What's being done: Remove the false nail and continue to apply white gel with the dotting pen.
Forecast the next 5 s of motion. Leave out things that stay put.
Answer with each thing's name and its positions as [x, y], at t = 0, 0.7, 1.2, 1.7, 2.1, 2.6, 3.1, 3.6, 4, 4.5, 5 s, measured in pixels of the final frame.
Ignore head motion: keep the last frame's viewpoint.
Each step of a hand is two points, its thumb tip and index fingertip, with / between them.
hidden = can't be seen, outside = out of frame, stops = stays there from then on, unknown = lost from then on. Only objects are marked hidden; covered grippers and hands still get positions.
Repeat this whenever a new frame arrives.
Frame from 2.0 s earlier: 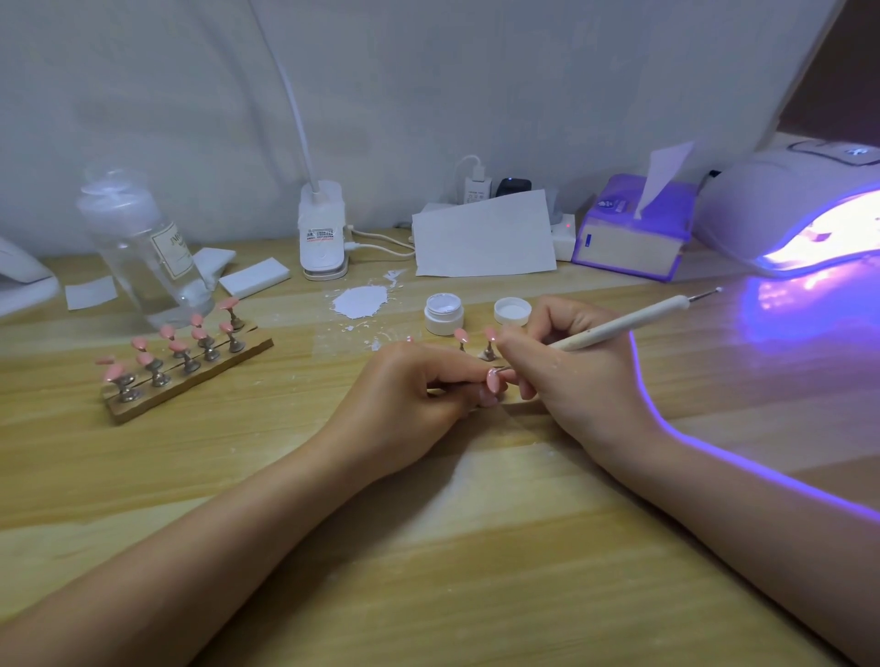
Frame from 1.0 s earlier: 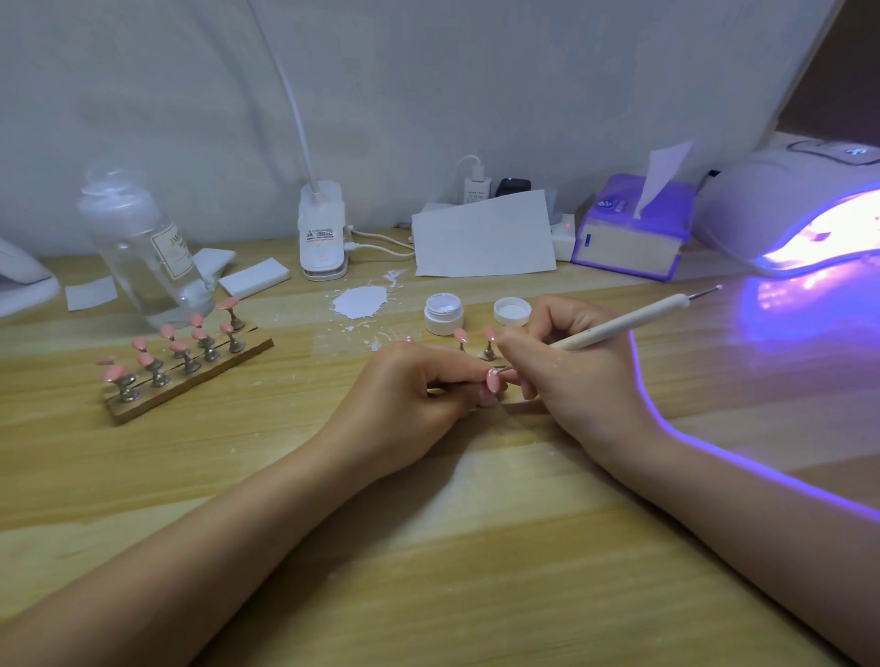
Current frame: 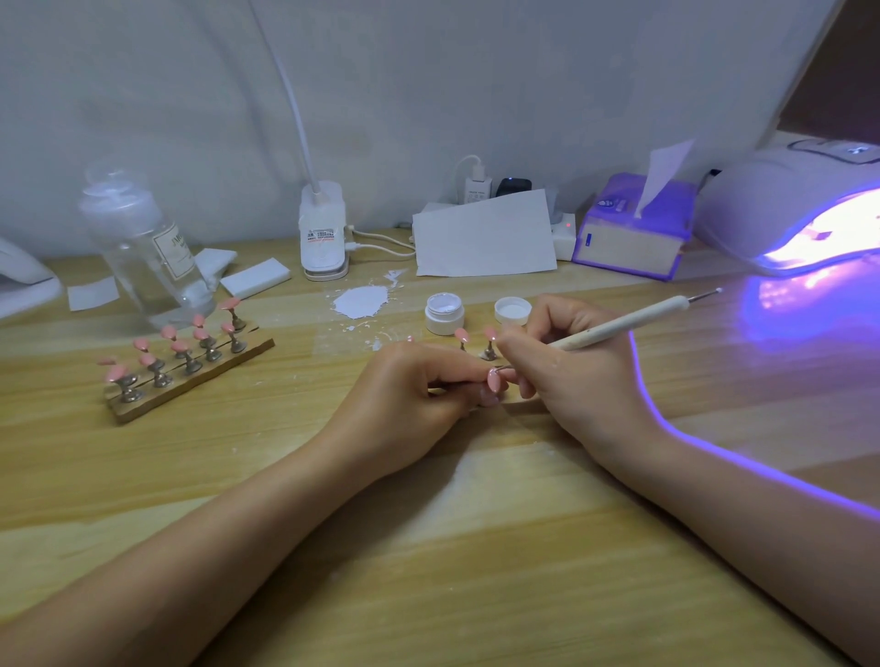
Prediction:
white dotting pen: [609, 329] [610, 328] [626, 330] [579, 216] [468, 232] [459, 237] [532, 221] [619, 329] [606, 328] stops
left hand: [494, 384]/[513, 385] [490, 386]/[517, 379] [492, 384]/[507, 383] [491, 380]/[507, 383] [483, 385]/[503, 386] [490, 380]/[505, 383] [491, 379]/[507, 385] [483, 382]/[507, 378] [484, 382]/[510, 375] [480, 385]/[503, 392] [484, 383]/[517, 363]
right hand: [493, 333]/[530, 358] [492, 334]/[524, 362] [506, 306]/[551, 351] [469, 205]/[516, 242] [418, 261]/[455, 269] [423, 276]/[446, 277] [426, 201]/[471, 250] [490, 300]/[537, 351] [487, 332]/[531, 364] stops

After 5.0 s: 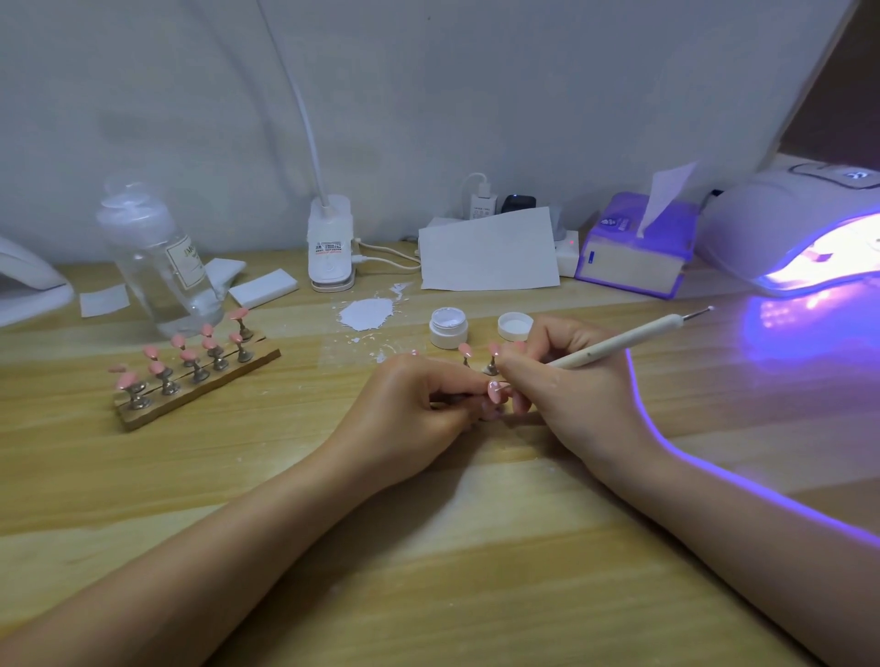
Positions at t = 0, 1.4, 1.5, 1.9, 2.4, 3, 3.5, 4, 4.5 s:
white dotting pen: [605, 347] [605, 347] [605, 347] [605, 348] [606, 346] [606, 347] [606, 347] [605, 346] [622, 342]
left hand: [486, 398]/[519, 380] [484, 401]/[513, 402] [485, 402]/[509, 405] [487, 402]/[508, 410] [484, 402]/[506, 407] stops
right hand: [486, 349]/[536, 380] [486, 349]/[531, 377] [492, 352]/[536, 378] [487, 347]/[528, 377] [492, 350]/[535, 378] [488, 348]/[534, 379] [491, 350]/[535, 381] [489, 350]/[529, 379] [506, 340]/[546, 371]

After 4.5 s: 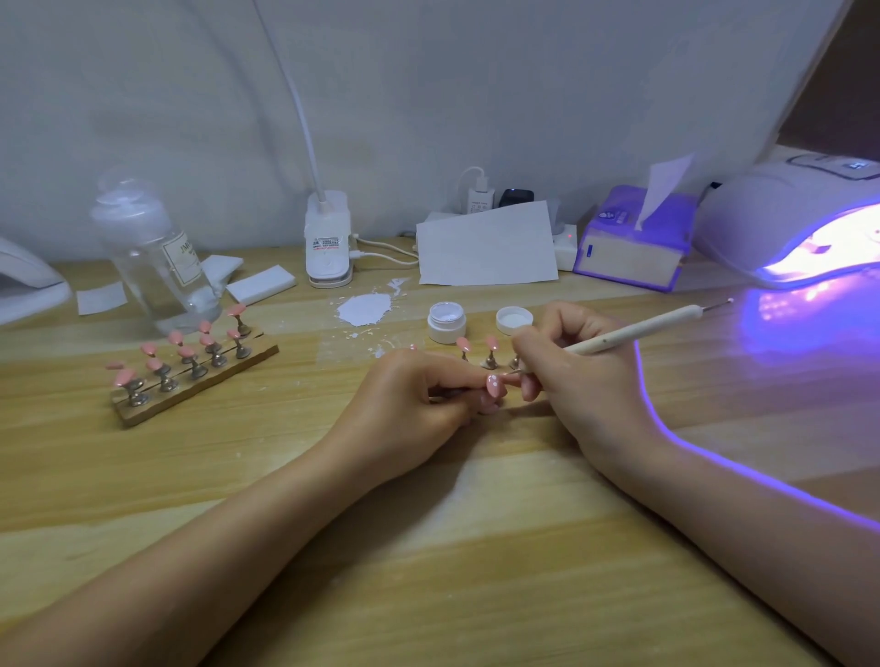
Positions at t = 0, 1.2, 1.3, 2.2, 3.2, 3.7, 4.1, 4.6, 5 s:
white dotting pen: [620, 334] [601, 339] stops
right hand: [504, 334]/[544, 364] [484, 345]/[535, 375] stops

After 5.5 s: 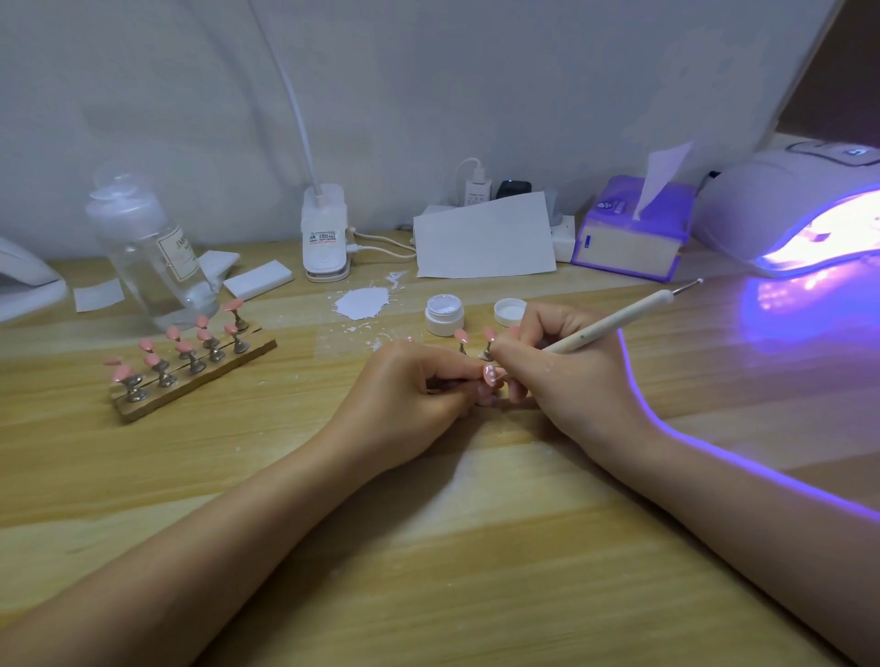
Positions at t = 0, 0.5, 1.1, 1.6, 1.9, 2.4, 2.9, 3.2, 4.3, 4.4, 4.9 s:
white dotting pen: [598, 329] [598, 328] [598, 328] [598, 329] [598, 329] [598, 329] [615, 329] [642, 331] stops
pink false nail on metal stand: [491, 375] [491, 376] [491, 375] [491, 376] [491, 375] [490, 375] [492, 378] [471, 330] [440, 341] stops
left hand: [484, 386]/[507, 390] [484, 386]/[505, 396] [484, 387]/[506, 393] [483, 387]/[506, 391] [485, 386]/[507, 388] [483, 386]/[506, 394] [484, 384]/[503, 382] [478, 335]/[491, 322] [483, 359]/[469, 329] [487, 355]/[470, 341] [468, 345]/[470, 348]
right hand: [481, 338]/[529, 366] [480, 338]/[528, 363] [483, 338]/[525, 359] [481, 336]/[529, 362] [482, 337]/[527, 360] [483, 338]/[528, 365] [499, 326]/[539, 358] [528, 284]/[569, 337] [521, 289]/[545, 349] [521, 289]/[545, 349] [517, 280]/[550, 350]

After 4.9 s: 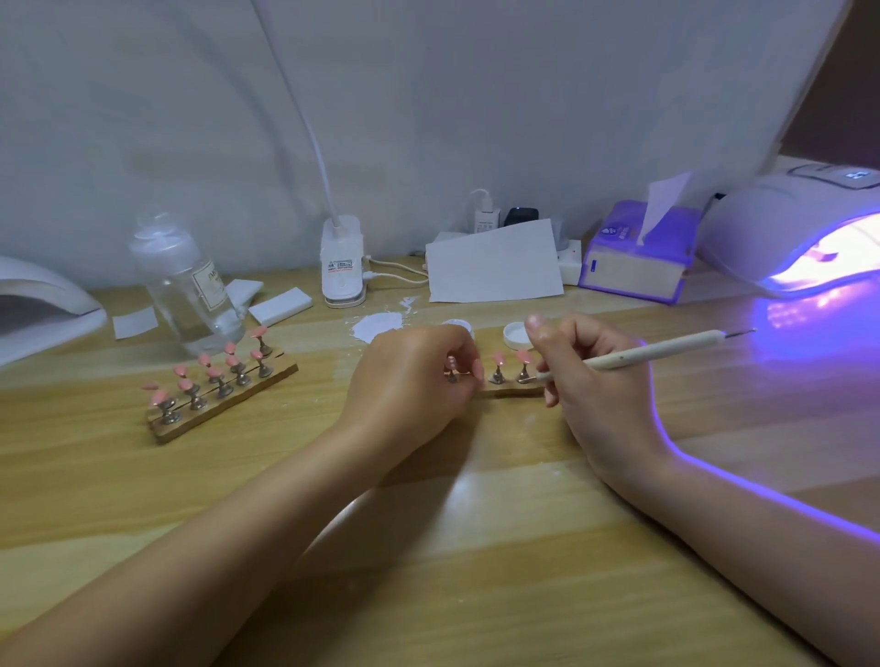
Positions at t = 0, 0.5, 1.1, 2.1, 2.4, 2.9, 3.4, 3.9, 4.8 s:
white dotting pen: [635, 355] [632, 318] [489, 271] [617, 363] [602, 358] stops
pink false nail on metal stand: [476, 367] [501, 404] [489, 402] [492, 404] stops
left hand: [477, 369]/[479, 371] [499, 422]/[513, 420] [500, 407]/[516, 408] [499, 410]/[513, 410] [499, 415]/[521, 407] [501, 415]/[523, 402] [498, 418]/[518, 402] stops
right hand: [522, 308]/[555, 374] [536, 270]/[533, 317] [445, 290]/[472, 299] [492, 334]/[529, 377] [489, 355]/[530, 383] stops

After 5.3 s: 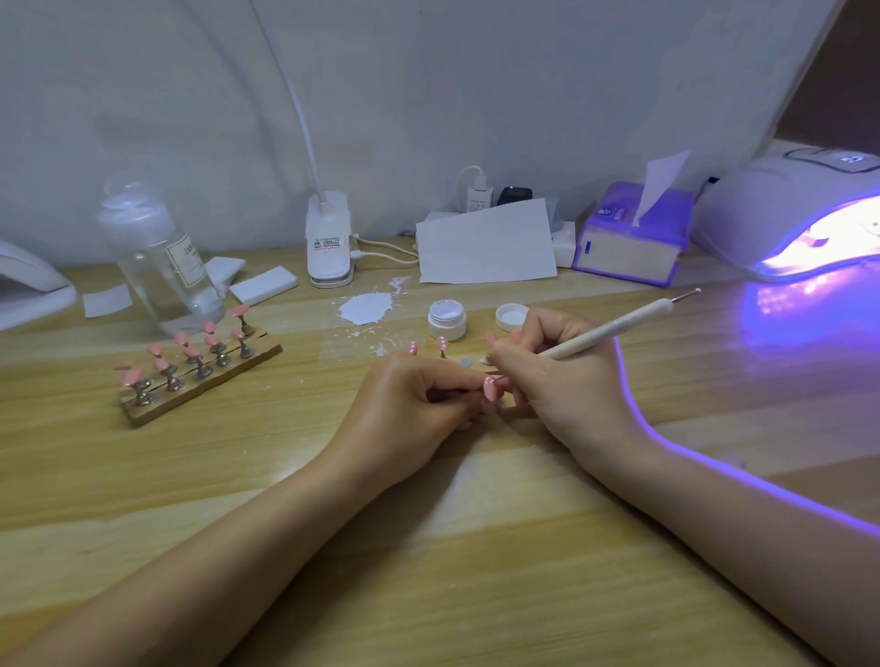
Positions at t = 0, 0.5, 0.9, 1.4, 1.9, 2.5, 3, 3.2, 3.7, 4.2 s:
white dotting pen: [595, 336] [597, 335] [595, 335] [595, 336] [611, 335] [578, 232] [460, 254] [464, 255] [611, 333] [599, 336]
right hand: [481, 336]/[528, 364] [483, 336]/[529, 363] [482, 336]/[523, 363] [480, 337]/[528, 363] [490, 330]/[527, 359] [479, 207]/[505, 255] [424, 272]/[448, 269] [434, 266]/[453, 271] [489, 304]/[523, 337] [487, 344]/[533, 363]

